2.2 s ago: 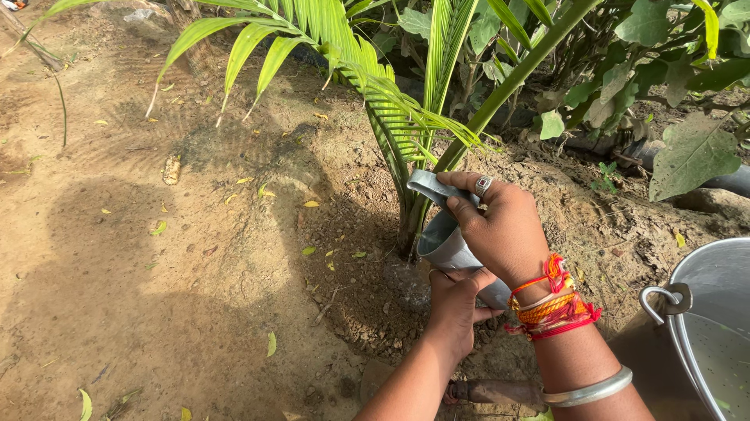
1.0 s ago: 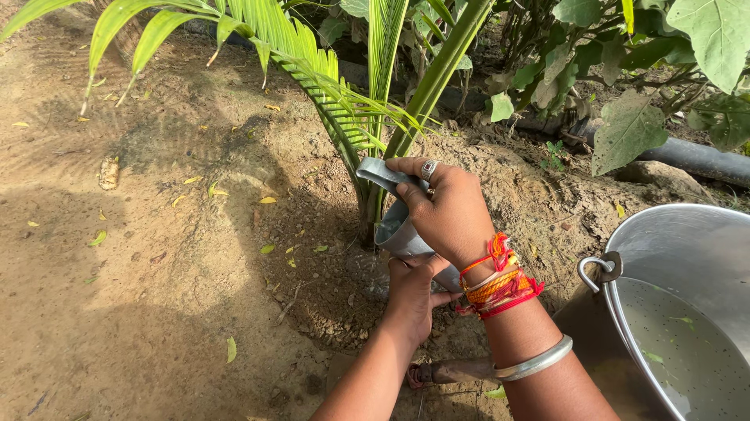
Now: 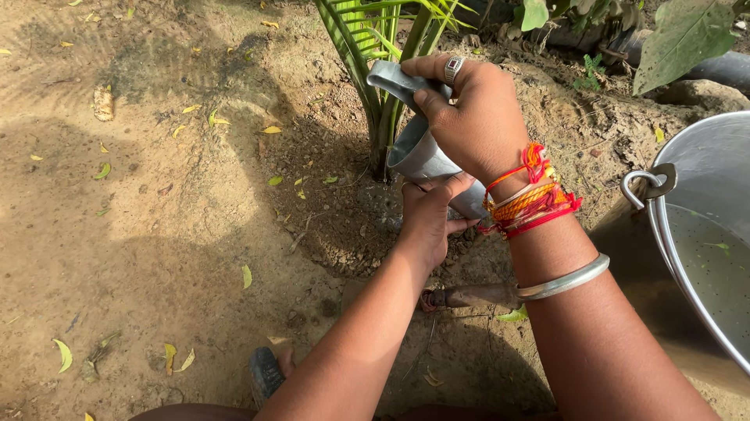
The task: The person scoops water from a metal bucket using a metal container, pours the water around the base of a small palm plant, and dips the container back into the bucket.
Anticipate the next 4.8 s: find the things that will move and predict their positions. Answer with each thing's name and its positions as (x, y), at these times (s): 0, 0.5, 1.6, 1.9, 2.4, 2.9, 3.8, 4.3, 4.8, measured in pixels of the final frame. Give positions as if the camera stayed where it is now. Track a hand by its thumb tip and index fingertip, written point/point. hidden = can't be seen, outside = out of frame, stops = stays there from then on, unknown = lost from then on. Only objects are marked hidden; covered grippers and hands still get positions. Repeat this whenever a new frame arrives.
aluminium mug with hooked handle: (434, 167) (434, 165) (422, 161) (420, 166) (415, 166) stops
left hand: (469, 174)/(463, 167) (467, 173)/(458, 163) (438, 169)/(424, 156) (436, 170)/(423, 161) (442, 166)/(436, 164) (437, 168)/(431, 162) (437, 167)/(428, 165) (438, 167)/(433, 166) (440, 165)/(435, 164)
right hand: (419, 96)/(407, 67) (420, 93)/(408, 65) (413, 113)/(403, 50) (409, 113)/(400, 49) (405, 118)/(391, 53) (399, 125)/(385, 61) stops

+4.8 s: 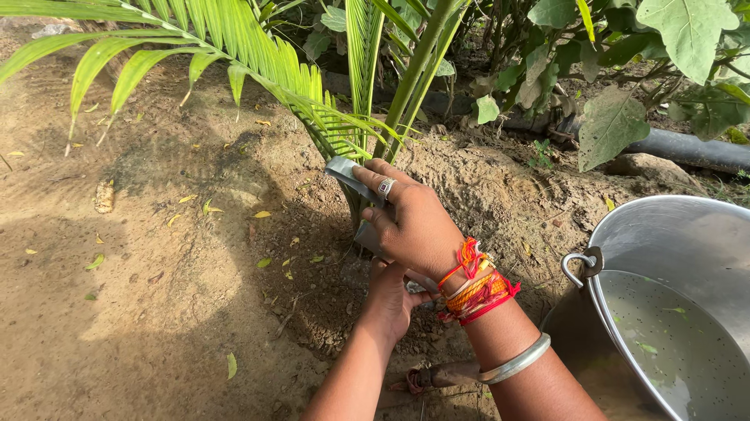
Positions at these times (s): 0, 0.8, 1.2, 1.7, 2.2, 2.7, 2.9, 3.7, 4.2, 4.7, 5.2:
aluminium mug with hooked handle: (388, 249) (399, 229) (393, 223) (383, 226) (373, 227) (371, 227) (370, 227) (371, 226) (380, 233) (363, 223) (365, 234)
left hand: (412, 244)/(410, 241) (415, 240)/(398, 234) (423, 243)/(414, 240) (386, 255)/(374, 231) (373, 256)/(375, 233) (366, 252)/(379, 242) (364, 252)/(379, 244) (362, 245)/(368, 229) (373, 251)/(377, 235) (347, 234)/(343, 227) (356, 246)/(337, 222)
right hand: (371, 216)/(356, 166) (415, 291)/(428, 194) (399, 279)/(436, 196) (375, 280)/(431, 198) (363, 280)/(426, 200) (360, 279)/(423, 203) (360, 279)/(423, 205) (365, 283)/(418, 197) (381, 273)/(420, 198) (386, 277)/(397, 195) (371, 285)/(394, 201)

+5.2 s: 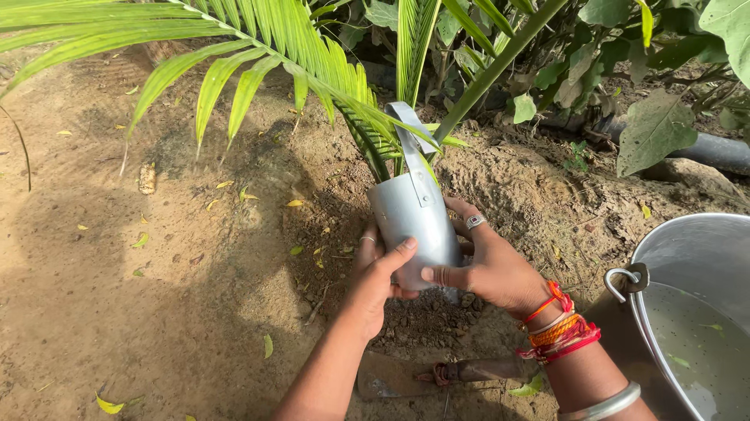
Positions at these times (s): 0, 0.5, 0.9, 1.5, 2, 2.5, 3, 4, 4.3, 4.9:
aluminium mug with hooked handle: (416, 229) (445, 267) (447, 275) (461, 277) (459, 275) (453, 272) stops
left hand: (410, 240)/(386, 216) (449, 275)/(410, 253) (460, 283)/(429, 261) (473, 278)/(456, 270) (466, 274)/(455, 272) (458, 270)/(445, 270) (460, 270)/(448, 273) (460, 272)/(447, 275) (463, 274)/(447, 274) (479, 290)/(448, 273)
right hand: (424, 277)/(444, 199) (453, 286)/(462, 233) (473, 277)/(456, 232) (460, 215)/(462, 189) (447, 214)/(440, 191) (444, 214)/(438, 186) (444, 213)/(434, 187) (443, 215)/(433, 189) (443, 216)/(431, 189) (442, 222)/(430, 189)

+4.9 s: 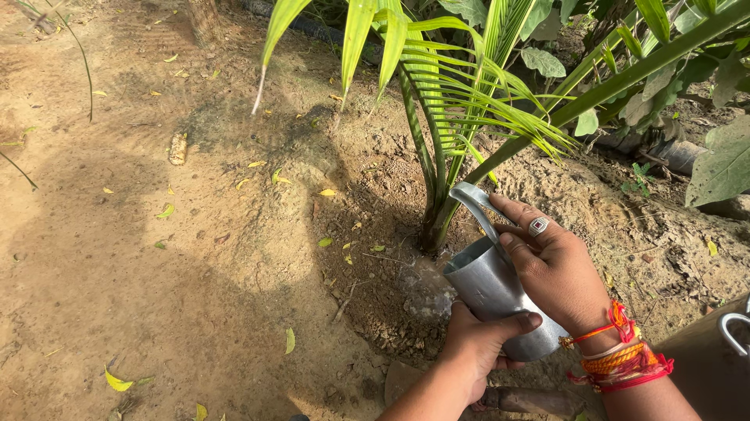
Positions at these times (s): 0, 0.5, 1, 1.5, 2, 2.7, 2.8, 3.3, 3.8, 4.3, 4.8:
aluminium mug with hooked handle: (503, 298) (502, 299) (503, 300) (503, 300) (503, 299) (505, 302) (504, 300) (471, 290) (455, 270) (450, 274) (450, 275)
left hand: (537, 318)/(494, 293) (537, 317)/(496, 295) (538, 318)/(504, 299) (538, 318)/(501, 297) (538, 318)/(498, 294) (534, 318)/(496, 294) (534, 315)/(494, 293) (506, 306)/(468, 278) (490, 296)/(418, 249) (479, 311)/(400, 253) (480, 314)/(404, 254)
right hand: (505, 239)/(493, 201) (504, 240)/(493, 200) (504, 241)/(492, 200) (503, 241)/(492, 199) (503, 241)/(492, 199) (500, 244)/(492, 195) (502, 245)/(498, 192) (475, 258)/(516, 177) (465, 271)/(536, 176) (487, 261)/(535, 180) (495, 273)/(536, 180)

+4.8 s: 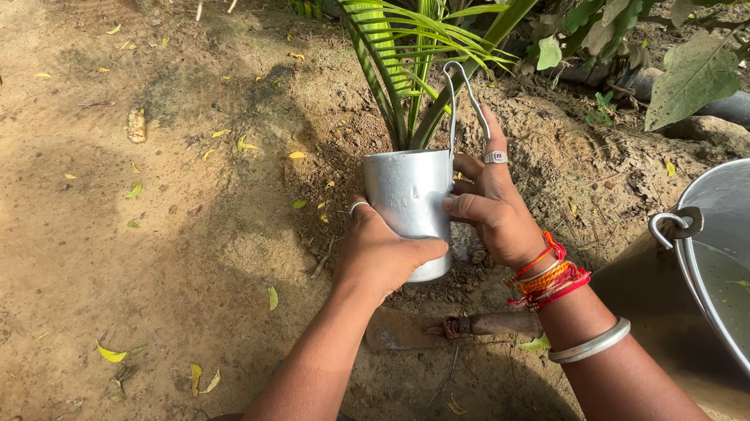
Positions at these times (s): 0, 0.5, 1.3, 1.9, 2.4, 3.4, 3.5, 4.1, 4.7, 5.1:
aluminium mug with hooked handle: (409, 213) (441, 221) (445, 218) (444, 216) stops
left hand: (439, 246)/(366, 200) (462, 249)/(436, 221) (473, 234)/(452, 208) (471, 229)/(441, 209) (472, 229)/(445, 207) (473, 227)/(453, 207) (474, 227)/(450, 207) (474, 227)/(448, 209) (472, 227)/(445, 210) (474, 226)/(455, 207)
right hand: (449, 204)/(486, 106) (453, 212)/(475, 112) (447, 205)/(449, 148) (445, 201)/(442, 145) (444, 200)/(441, 144) (445, 200)/(440, 147) (443, 200)/(440, 146) (442, 202)/(434, 148) stops

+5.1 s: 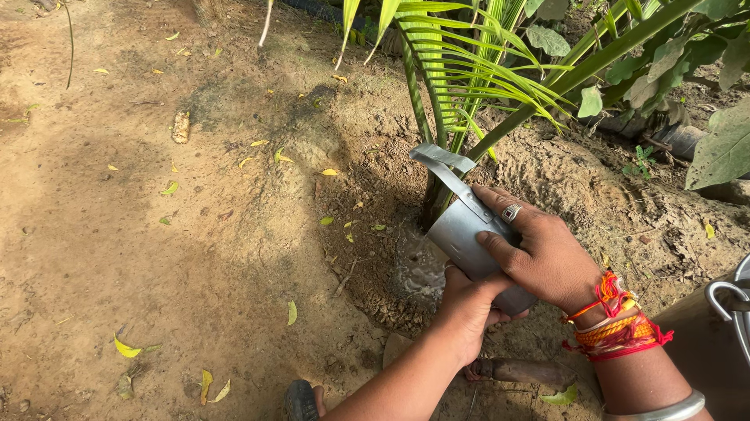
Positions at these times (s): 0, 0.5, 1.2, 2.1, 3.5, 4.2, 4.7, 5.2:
aluminium mug with hooked handle: (480, 254) (482, 257) (483, 259) (481, 256) (545, 239) outside outside outside
left hand: (518, 268)/(494, 247) (519, 271)/(492, 254) (519, 273)/(494, 257) (514, 272)/(499, 260) (564, 296)/(500, 214) (662, 343)/(632, 242) (613, 317)/(605, 288) (594, 319)/(585, 295)
right hand: (485, 240)/(478, 189) (486, 245)/(475, 193) (486, 248)/(472, 195) (489, 248)/(472, 191) (599, 199)/(629, 192) outside outside outside

